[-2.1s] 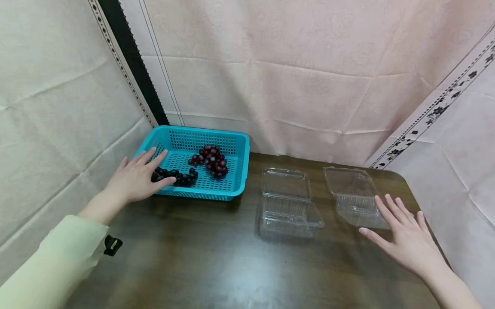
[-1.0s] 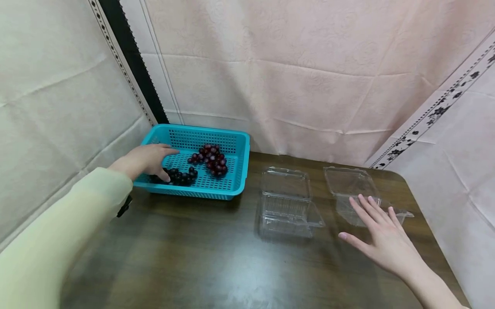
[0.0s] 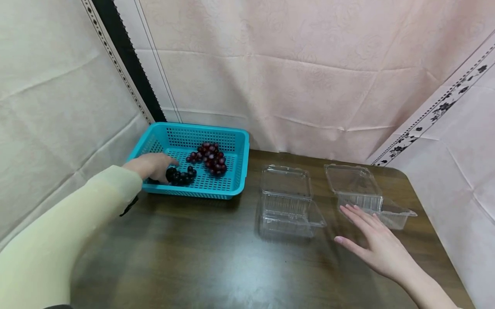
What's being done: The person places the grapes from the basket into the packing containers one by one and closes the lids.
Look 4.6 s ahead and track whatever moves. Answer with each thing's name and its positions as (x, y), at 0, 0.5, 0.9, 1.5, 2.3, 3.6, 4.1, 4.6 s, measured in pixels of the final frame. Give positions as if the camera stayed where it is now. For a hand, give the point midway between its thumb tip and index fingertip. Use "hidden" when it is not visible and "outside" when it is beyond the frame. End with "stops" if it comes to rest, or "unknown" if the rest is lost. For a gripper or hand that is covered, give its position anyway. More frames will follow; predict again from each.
bunch of black grapes: (174, 176) (175, 176) (174, 176) (174, 176) (174, 176) (170, 167) (169, 157) (178, 148)
left hand: (172, 174) (172, 175) (171, 175) (170, 176) (170, 177) (167, 164) (166, 153) (177, 144)
right hand: (336, 224) (333, 229) (330, 229) (319, 222) (309, 234) (308, 238) stops

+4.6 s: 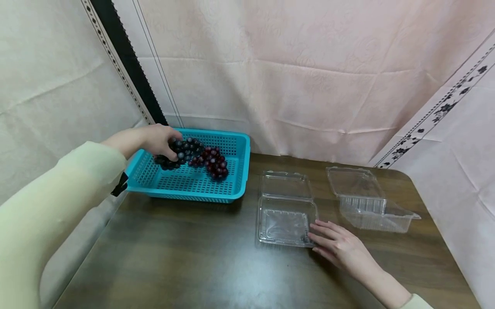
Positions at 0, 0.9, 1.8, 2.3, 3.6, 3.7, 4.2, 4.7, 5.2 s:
bunch of black grapes: (179, 153) (228, 147) (270, 172) (281, 188) (287, 216) (287, 219) (289, 222) stops
left hand: (178, 148) (225, 147) (269, 173) (280, 188) (286, 216) (286, 218) (288, 219) (290, 219) (287, 223)

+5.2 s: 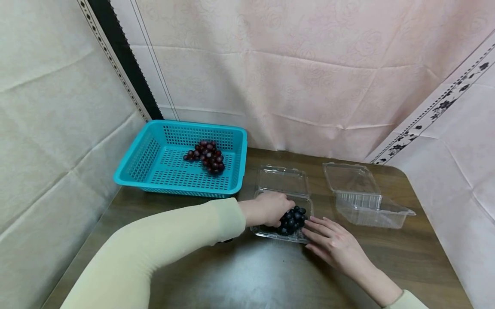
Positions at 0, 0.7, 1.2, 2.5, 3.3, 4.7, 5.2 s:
clear plastic clamshell container: (283, 206) (283, 205) (283, 205) (287, 206) (288, 207) (291, 199) (291, 199)
left hand: (284, 218) (282, 212) (283, 190) (269, 187) (267, 187) (269, 183) (265, 181)

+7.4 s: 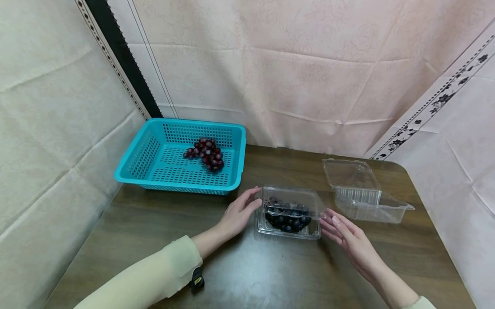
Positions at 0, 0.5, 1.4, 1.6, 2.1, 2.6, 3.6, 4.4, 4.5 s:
left hand: (259, 194) (257, 202) (256, 216) (257, 225) (257, 224) (256, 223) (251, 226) (249, 221) (248, 217)
right hand: (327, 215) (321, 223) (315, 231) (315, 232) (314, 232) (313, 232) (317, 231) (357, 215) (367, 211)

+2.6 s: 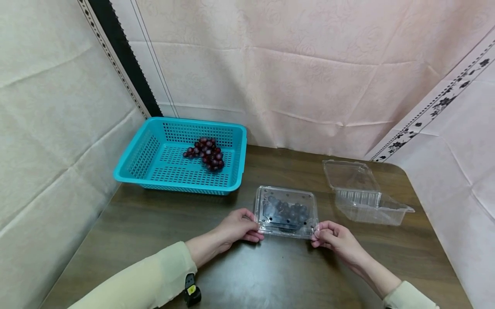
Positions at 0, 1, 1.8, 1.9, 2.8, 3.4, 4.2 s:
clear plastic clamshell container: (360, 196) (360, 196) (360, 196) (360, 196) (361, 196) (361, 202) (362, 205)
left hand: (257, 224) (251, 227) (250, 223) (249, 219) (241, 205) (234, 191) (206, 143)
right hand: (314, 234) (318, 232) (358, 217) (368, 213) (403, 206) (393, 214) (389, 218)

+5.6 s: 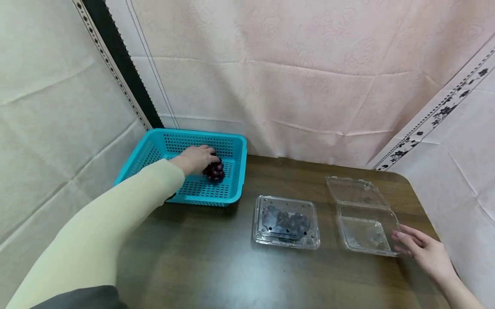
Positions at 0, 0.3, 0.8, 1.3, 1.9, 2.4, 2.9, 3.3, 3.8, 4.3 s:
bunch of red grapes: (212, 167) (213, 168) (215, 170) (216, 171) (217, 170) (216, 165) (211, 161) (216, 157) (222, 140) (247, 124)
left hand: (209, 169) (212, 169) (215, 170) (216, 170) (217, 167) (216, 162) (214, 149) (211, 141) (221, 127) (246, 110)

